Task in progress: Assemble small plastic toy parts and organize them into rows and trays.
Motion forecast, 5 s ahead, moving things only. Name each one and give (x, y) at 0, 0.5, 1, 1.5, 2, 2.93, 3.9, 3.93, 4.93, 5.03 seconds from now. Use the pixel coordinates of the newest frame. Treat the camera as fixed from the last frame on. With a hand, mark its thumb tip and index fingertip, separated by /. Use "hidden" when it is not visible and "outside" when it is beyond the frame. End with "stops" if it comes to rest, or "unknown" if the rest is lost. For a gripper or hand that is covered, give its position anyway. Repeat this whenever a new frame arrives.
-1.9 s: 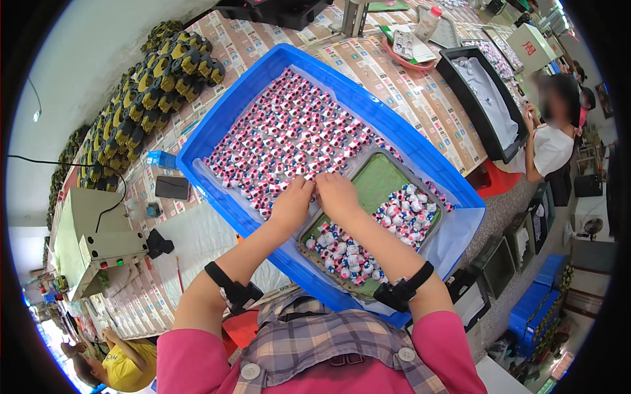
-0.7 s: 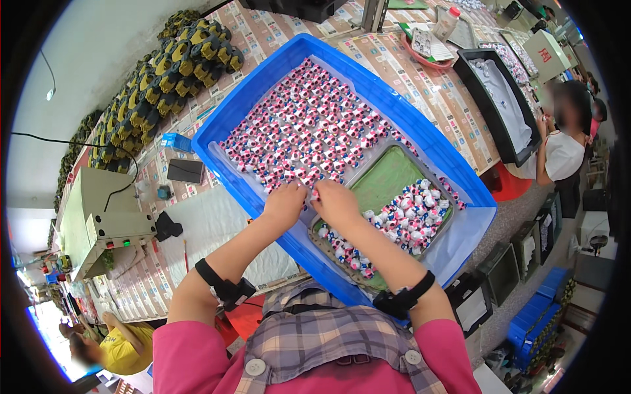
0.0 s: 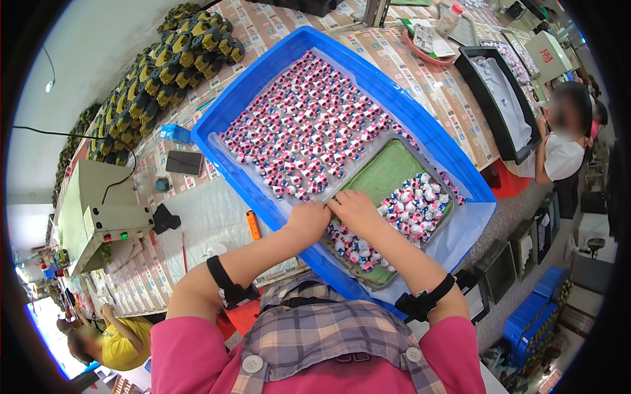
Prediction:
green-lined metal tray of toy parts: (385, 211) (385, 211) (385, 211) (385, 211) (385, 210) (298, 126) stops
left hand: (321, 226)/(319, 217) (288, 196)/(291, 186) (282, 203)/(280, 199) (303, 201)/(301, 195) (320, 206)/(317, 197) (234, 124)/(234, 113) (316, 128)/(321, 116) (316, 127)/(321, 115) (380, 146)/(375, 146) (381, 147)/(375, 144)
right hand: (338, 211)/(335, 206) (318, 205)/(318, 194) (295, 203)/(295, 200) (442, 190)/(449, 179) (430, 231)/(439, 227) (347, 137)/(361, 124) (333, 125)/(331, 118) (333, 125)/(331, 118) (393, 145)/(397, 135) (390, 144)/(393, 135)

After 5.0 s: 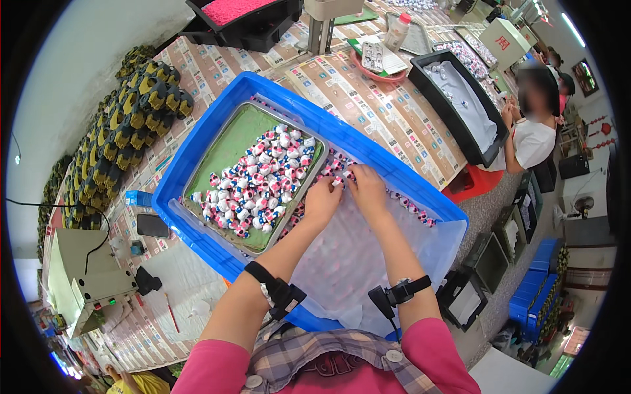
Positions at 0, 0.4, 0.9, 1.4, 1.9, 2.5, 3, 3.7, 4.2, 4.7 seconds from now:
small white, pink and blue toy: hidden hidden hidden (352, 176) (336, 189) hidden hidden hidden hidden hidden
small white, pink and blue toy: hidden hidden hidden hidden hidden hidden (277, 178) (301, 227) (314, 217) hidden
small white, pink and blue toy: hidden hidden hidden hidden hidden hidden hidden (293, 174) (324, 209) hidden
left hand: (341, 185)/(335, 181) (337, 183)/(331, 177) (294, 175)/(289, 168) (296, 171)/(292, 160) (325, 206)/(329, 200) (310, 197)/(310, 192) (279, 190)/(278, 176) (307, 233)/(303, 220) (317, 224)/(312, 212) (317, 218)/(316, 208)
right hand: (350, 180)/(351, 171) (345, 177)/(344, 170) (303, 174)/(302, 169) (348, 181)/(355, 174) (337, 195)/(339, 187) (334, 206)/(337, 196) (296, 184)/(291, 173) (301, 175)/(299, 167) (321, 214)/(326, 206) (325, 211)/(328, 201)

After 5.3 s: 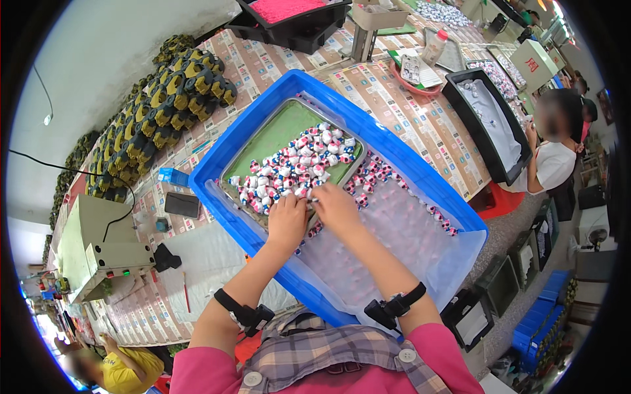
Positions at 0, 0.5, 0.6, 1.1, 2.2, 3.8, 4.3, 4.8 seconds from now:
small white, pink and blue toy: (312, 195) (362, 217) (358, 221) (346, 219) hidden hidden hidden hidden
small white, pink and blue toy: hidden hidden hidden hidden hidden (304, 191) (308, 252) (306, 245)
left hand: (306, 212)/(305, 202) (297, 218)/(298, 212) (303, 219)/(304, 212) (328, 236)/(333, 232) (290, 233)/(284, 217) (281, 207)/(277, 195) (303, 259)/(296, 257) (293, 246)/(291, 244)
right hand: (318, 202)/(318, 194) (360, 218)/(359, 210) (355, 225)/(356, 215) (342, 222)/(348, 216) (290, 216)/(292, 212) (311, 202)/(311, 194) (315, 258)/(311, 249) (314, 246)/(313, 242)

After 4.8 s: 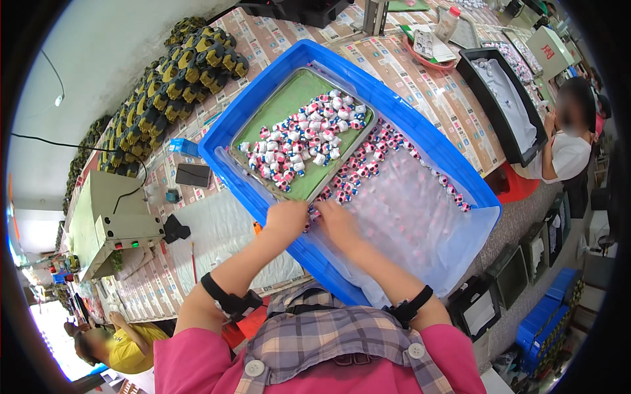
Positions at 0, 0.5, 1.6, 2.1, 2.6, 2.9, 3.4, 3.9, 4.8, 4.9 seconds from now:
small white, pink and blue toy: hidden hidden hidden hidden (363, 111) (415, 162) (389, 163) hidden hidden hidden
small white, pink and blue toy: hidden hidden hidden hidden hidden hidden hidden hidden (394, 135) (398, 156)
left hand: (301, 214)/(299, 212) (319, 166)/(323, 158) (394, 161)/(392, 153) (392, 152)/(388, 147) (348, 120)/(353, 113) (355, 122)/(360, 112) (380, 182)/(383, 171) (379, 168)/(380, 159) (350, 125)/(348, 115) (351, 125)/(350, 115)
right hand: (322, 214)/(321, 210) (335, 157)/(336, 147) (401, 160)/(403, 151) (403, 148)/(403, 140) (365, 129)/(367, 121) (409, 166)/(413, 160) (387, 168)/(396, 164) (387, 166)/(394, 160) (392, 139)/(392, 128) (399, 159)/(397, 148)

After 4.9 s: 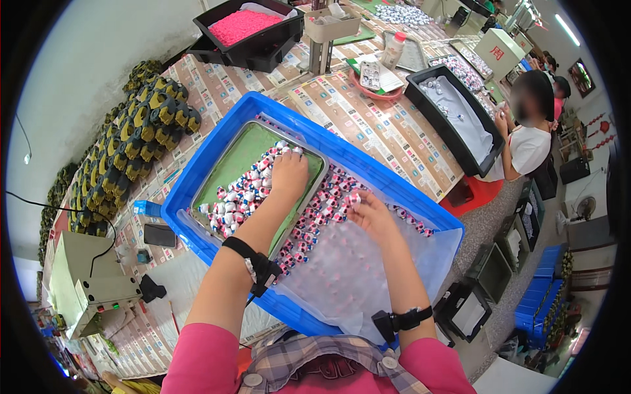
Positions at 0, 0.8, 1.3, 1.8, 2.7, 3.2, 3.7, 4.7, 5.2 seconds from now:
small white, pink and blue toy: (353, 199) (332, 223) hidden hidden hidden hidden hidden hidden hidden
small white, pink and blue toy: hidden hidden hidden (299, 176) (322, 241) hidden hidden hidden hidden
left hand: (305, 174)/(302, 164) (318, 245)/(329, 239) (318, 243)/(326, 240) (282, 195)/(282, 188) (317, 257)/(318, 249) (286, 209)/(289, 202) (300, 265)/(304, 258) (256, 236)/(252, 228) (264, 252)/(264, 239)
right hand: (354, 202)/(351, 192) (331, 227)/(335, 222) (338, 217)/(341, 216) (305, 182)/(305, 173) (326, 246)/(330, 243) (298, 199)/(294, 191) (327, 258)/(323, 249) (271, 234)/(269, 228) (302, 228)/(303, 226)

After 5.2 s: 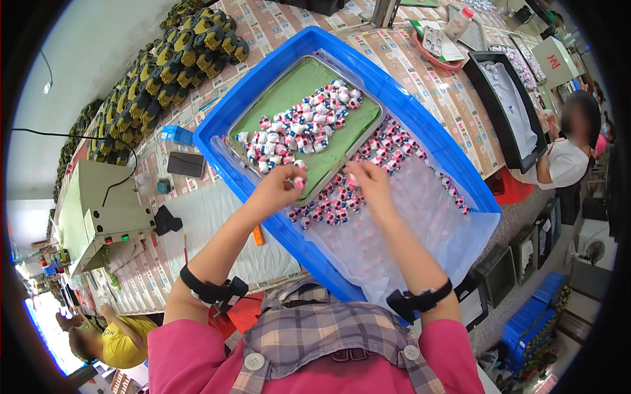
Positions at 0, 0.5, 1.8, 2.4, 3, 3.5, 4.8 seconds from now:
small white, pink and blue toy: (351, 178) (334, 231) hidden hidden hidden hidden hidden
small white, pink and blue toy: hidden hidden hidden (303, 172) (398, 172) hidden hidden
left hand: (301, 192)/(302, 179) (314, 236)/(314, 228) (302, 176)/(299, 164) (303, 181)/(301, 169) (402, 180)/(400, 171) (406, 166)/(405, 155) (356, 130)/(355, 124)
right hand: (346, 174)/(347, 173) (328, 237)/(330, 224) (311, 164)/(314, 155) (317, 165)/(316, 157) (414, 168)/(420, 156) (414, 164)/(414, 153) (384, 151)/(388, 145)

